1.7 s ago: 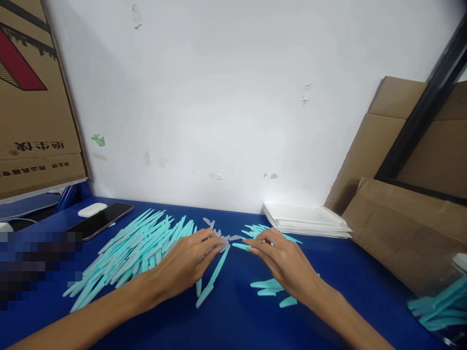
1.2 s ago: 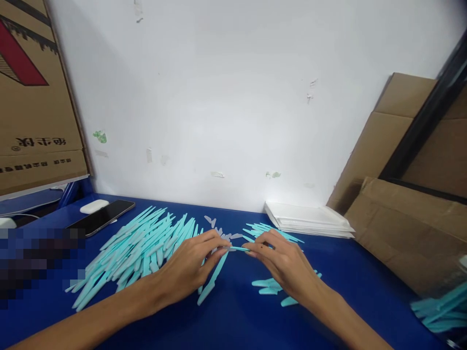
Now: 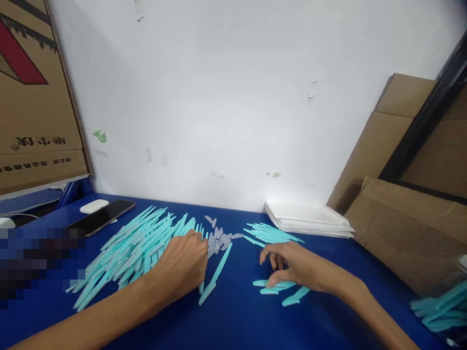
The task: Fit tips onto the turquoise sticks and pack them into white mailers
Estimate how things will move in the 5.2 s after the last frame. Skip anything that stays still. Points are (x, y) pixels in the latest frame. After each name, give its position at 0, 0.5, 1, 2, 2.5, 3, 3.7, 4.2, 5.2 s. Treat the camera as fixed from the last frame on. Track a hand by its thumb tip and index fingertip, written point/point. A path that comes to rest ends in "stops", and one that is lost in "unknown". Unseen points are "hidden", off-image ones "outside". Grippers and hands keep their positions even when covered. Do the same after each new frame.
turquoise stick: (269, 283) (262, 266) (258, 242) (244, 245) (242, 261) (214, 217) hidden hidden hidden
turquoise stick: hidden (277, 276) (277, 276) (277, 276) (277, 276) (277, 276) (270, 262) (264, 248) (256, 242)
translucent plastic tip: (209, 219) (209, 219) (212, 219) (229, 241) hidden hidden hidden hidden hidden
translucent plastic tip: hidden hidden (221, 222) (221, 222) (221, 222) (221, 222) (221, 222) (223, 222) (232, 244)
left hand: (197, 252)/(197, 263) (203, 214)/(209, 214) (206, 216)/(205, 219) (222, 243)/(229, 240) (224, 259)/(236, 261) (190, 234)/(207, 224) (206, 232)/(204, 239) (222, 223)/(219, 220) (225, 247)/(231, 245)
right hand: (267, 283)/(263, 269) (260, 266)/(266, 269) (263, 246)/(254, 241) (257, 249)/(248, 244) (250, 265)/(236, 245) (269, 247)/(264, 243) (272, 259)/(276, 266) (264, 250)/(260, 248) (260, 246)/(254, 242)

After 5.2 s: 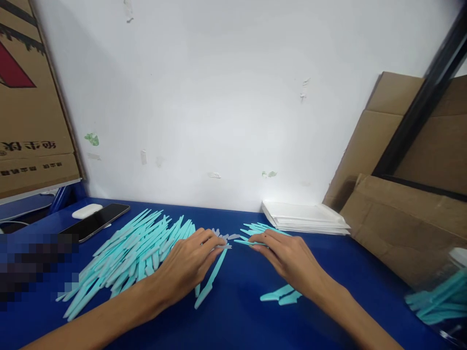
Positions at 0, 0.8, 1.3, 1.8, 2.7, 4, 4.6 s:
turquoise stick: (248, 243) (236, 250) (235, 264) (202, 221) hidden hidden hidden
turquoise stick: (278, 293) (278, 293) (278, 293) (278, 293) (250, 255) (242, 256) (243, 255)
left hand: (220, 249)/(226, 246) (221, 250)/(228, 250) (222, 266)/(233, 265) (194, 242)/(197, 248) (207, 256)/(207, 256) (207, 255)/(217, 260) (205, 252)/(215, 256)
right hand: (255, 246)/(249, 243) (251, 252)/(244, 248) (244, 270)/(233, 257) (274, 278)/(269, 258) (253, 258)/(257, 261) (250, 258)/(246, 259) (251, 252)/(244, 256)

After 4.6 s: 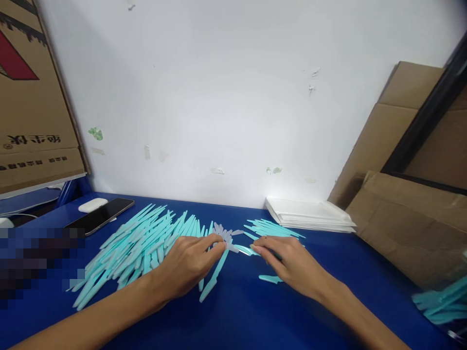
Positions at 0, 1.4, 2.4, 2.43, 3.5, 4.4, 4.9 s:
turquoise stick: (250, 251) (221, 216) hidden hidden hidden hidden hidden
turquoise stick: (274, 279) (274, 279) (250, 262) (249, 262) (247, 253) (239, 249) (237, 215)
translucent plastic tip: hidden hidden hidden hidden (218, 237) (229, 251) hidden
left hand: (210, 247)/(220, 251) (190, 234)/(213, 223) (215, 247)/(212, 250) (216, 246)/(213, 249) (211, 240)/(212, 245) (229, 251)/(235, 252) (216, 240)/(231, 223)
right hand: (257, 248)/(249, 252) (269, 249)/(269, 238) (257, 261)/(259, 267) (257, 261)/(258, 267) (257, 254)/(255, 259) (262, 250)/(244, 249) (268, 232)/(261, 220)

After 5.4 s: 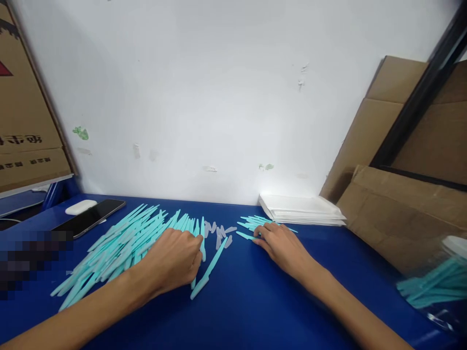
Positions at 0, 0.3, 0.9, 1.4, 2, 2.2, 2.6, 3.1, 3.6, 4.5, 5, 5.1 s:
turquoise stick: (251, 238) (252, 239) (244, 240) (244, 243) (239, 245) (242, 238) (234, 247) (232, 261) (199, 228) hidden hidden hidden
translucent plastic tip: hidden hidden hidden (234, 276) (233, 268) (219, 238) (222, 248) hidden hidden hidden hidden hidden
left hand: (193, 247)/(187, 261) (205, 247)/(206, 251) (221, 280)/(235, 255) (220, 268)/(230, 274) (224, 271)/(231, 272) (214, 246)/(219, 245) (218, 251)/(226, 247) (223, 269)/(231, 263) (192, 241)/(188, 250) (214, 263)/(222, 256) (200, 252)/(212, 256) (203, 253)/(212, 256)
right hand: (256, 238)/(257, 238) (258, 239)/(260, 244) (256, 239)/(252, 244) (255, 240)/(250, 245) (248, 243)/(245, 247) (247, 240)/(246, 241) (242, 249)/(239, 249) (234, 265)/(231, 263) (256, 236)/(250, 227) (258, 238)/(253, 232) (260, 241)/(263, 247) (258, 236)/(260, 242)

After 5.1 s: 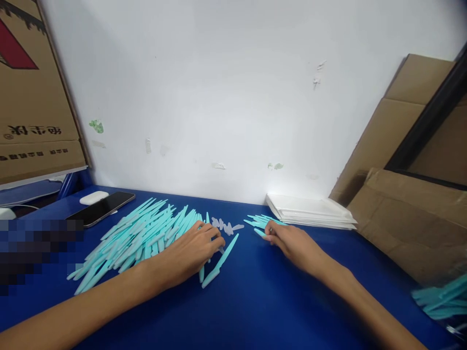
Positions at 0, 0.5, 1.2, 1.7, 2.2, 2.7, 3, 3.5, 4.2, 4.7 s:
turquoise stick: (263, 235) (245, 247) (243, 243) (245, 256) (203, 209) hidden hidden hidden hidden hidden
turquoise stick: (221, 260) (221, 260) (221, 260) (221, 260) (221, 260) (221, 260) (232, 255) (232, 240) (239, 250) (231, 243)
translucent plastic tip: (221, 250) (227, 245) (230, 242) hidden hidden hidden hidden hidden hidden hidden
translucent plastic tip: (238, 227) (238, 227) (238, 227) (238, 227) (238, 227) (238, 227) (239, 228) (243, 233) (247, 236) (248, 238)
left hand: (212, 247)/(222, 251) (214, 245)/(226, 250) (224, 244)/(230, 245) (224, 257)/(240, 258) (193, 228)/(200, 231) (198, 236)/(201, 242) (229, 269)/(240, 254) (232, 273)/(237, 258) (240, 290)/(242, 274) (232, 280)/(238, 260)
right hand: (268, 234)/(269, 240) (252, 249)/(242, 247) (253, 245)/(245, 242) (246, 261)/(235, 251) (267, 229)/(261, 226) (252, 242)/(242, 223) (252, 241)/(241, 229) (252, 243)/(240, 234) (254, 240)/(245, 237) (254, 241)/(244, 237)

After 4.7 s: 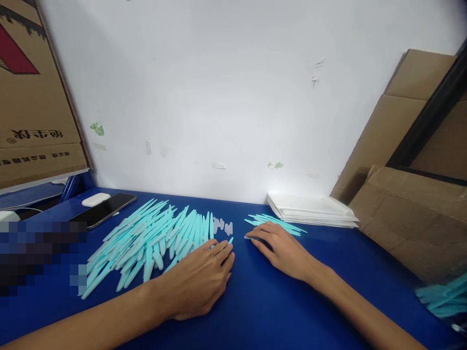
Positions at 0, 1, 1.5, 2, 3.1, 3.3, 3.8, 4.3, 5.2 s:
turquoise stick: hidden hidden hidden (259, 230) (252, 229) (250, 236) (243, 244) (241, 251) hidden
turquoise stick: (230, 242) hidden hidden (236, 244) (221, 263) stops
translucent plastic tip: hidden hidden hidden hidden (223, 240) (225, 234) (236, 243) hidden hidden
left hand: (233, 279)/(238, 260) (227, 256)/(220, 243) (224, 252)/(224, 233) (231, 262)/(243, 252) (214, 240)/(230, 235) (216, 238)/(233, 225) (230, 247)/(244, 238) (229, 250)/(243, 251) (200, 238)/(203, 245)
right hand: (254, 240)/(244, 237) (254, 239)/(244, 228) (263, 235)/(256, 224) (263, 234)/(256, 226) (261, 234)/(252, 227) (256, 240)/(247, 233) (252, 247)/(243, 242) (251, 254)/(246, 255) (252, 246)/(240, 240)

